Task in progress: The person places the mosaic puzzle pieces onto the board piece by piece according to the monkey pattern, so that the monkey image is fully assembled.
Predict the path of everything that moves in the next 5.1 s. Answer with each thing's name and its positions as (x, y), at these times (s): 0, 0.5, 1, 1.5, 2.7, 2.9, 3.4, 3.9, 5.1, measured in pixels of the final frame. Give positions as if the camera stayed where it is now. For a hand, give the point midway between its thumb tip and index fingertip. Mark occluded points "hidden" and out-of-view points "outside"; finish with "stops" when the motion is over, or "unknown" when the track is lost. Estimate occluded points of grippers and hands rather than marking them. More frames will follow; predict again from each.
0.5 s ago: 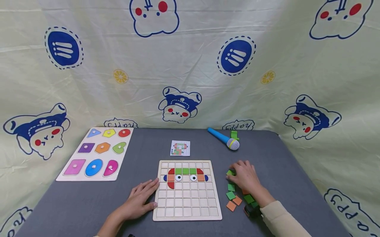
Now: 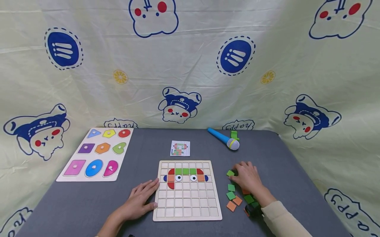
light green square tile: (230, 174) (230, 174) (221, 173) (201, 178) (178, 185) stops
right hand: (237, 172) (238, 174) (228, 173) (209, 178) (187, 183) (187, 183) (187, 183) (201, 179) (238, 186)

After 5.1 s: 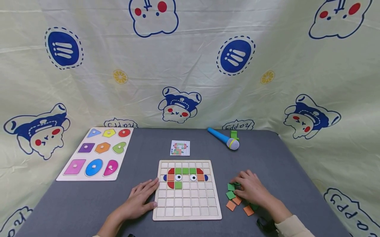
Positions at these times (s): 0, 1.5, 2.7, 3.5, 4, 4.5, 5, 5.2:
green square tile: (231, 187) (209, 185) (194, 184) stops
right hand: (238, 186) (217, 184) (201, 183) (210, 179) (237, 172) (251, 173) (255, 177) (258, 180)

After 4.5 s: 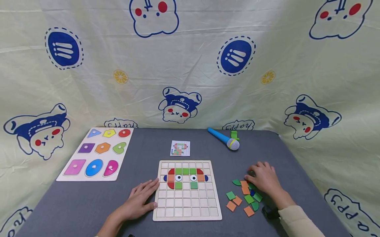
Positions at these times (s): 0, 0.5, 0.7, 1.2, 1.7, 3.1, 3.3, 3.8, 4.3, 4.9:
red quarter-circle tile: (250, 178) (250, 178) (251, 178) (248, 176) (228, 175) (201, 185) stops
right hand: (251, 174) (255, 178) (258, 180) (252, 178) (232, 175) (206, 184) (206, 184) (208, 183) (231, 174) (243, 174)

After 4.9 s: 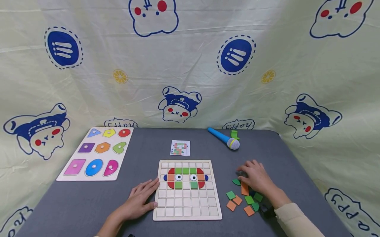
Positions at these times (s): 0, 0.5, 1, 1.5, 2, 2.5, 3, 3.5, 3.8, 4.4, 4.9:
green quarter-circle tile: (236, 182) (236, 183) (231, 184) (229, 183) (229, 183) (222, 181) (192, 187) (174, 191) (171, 193) stops
right hand: (243, 174) (242, 177) (237, 179) (233, 181) (236, 181) (229, 181) (201, 185) (184, 189) (181, 190) stops

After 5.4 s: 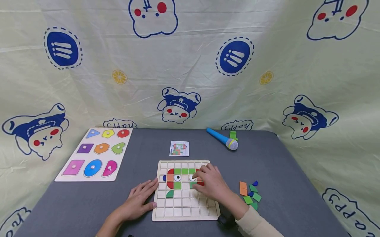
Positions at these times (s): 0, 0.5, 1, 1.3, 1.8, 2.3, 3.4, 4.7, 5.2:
orange square tile: (236, 201) (236, 201) (236, 201) (236, 200) (236, 200) (236, 196) (189, 191) (177, 193) (177, 193)
right hand: (200, 181) (231, 183) (240, 192) (241, 197) (242, 198) (242, 196) (198, 191) (186, 192) (201, 191)

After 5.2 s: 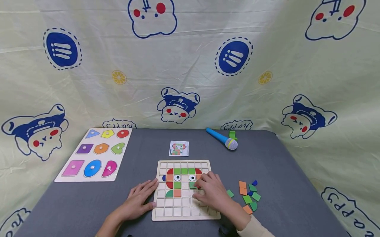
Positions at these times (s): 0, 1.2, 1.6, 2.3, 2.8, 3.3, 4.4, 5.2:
orange square tile: hidden (229, 205) (229, 205) (219, 202) (198, 197) (188, 193) stops
right hand: (200, 190) (236, 205) (236, 206) (226, 203) (207, 196) (196, 192) (194, 190) (227, 191)

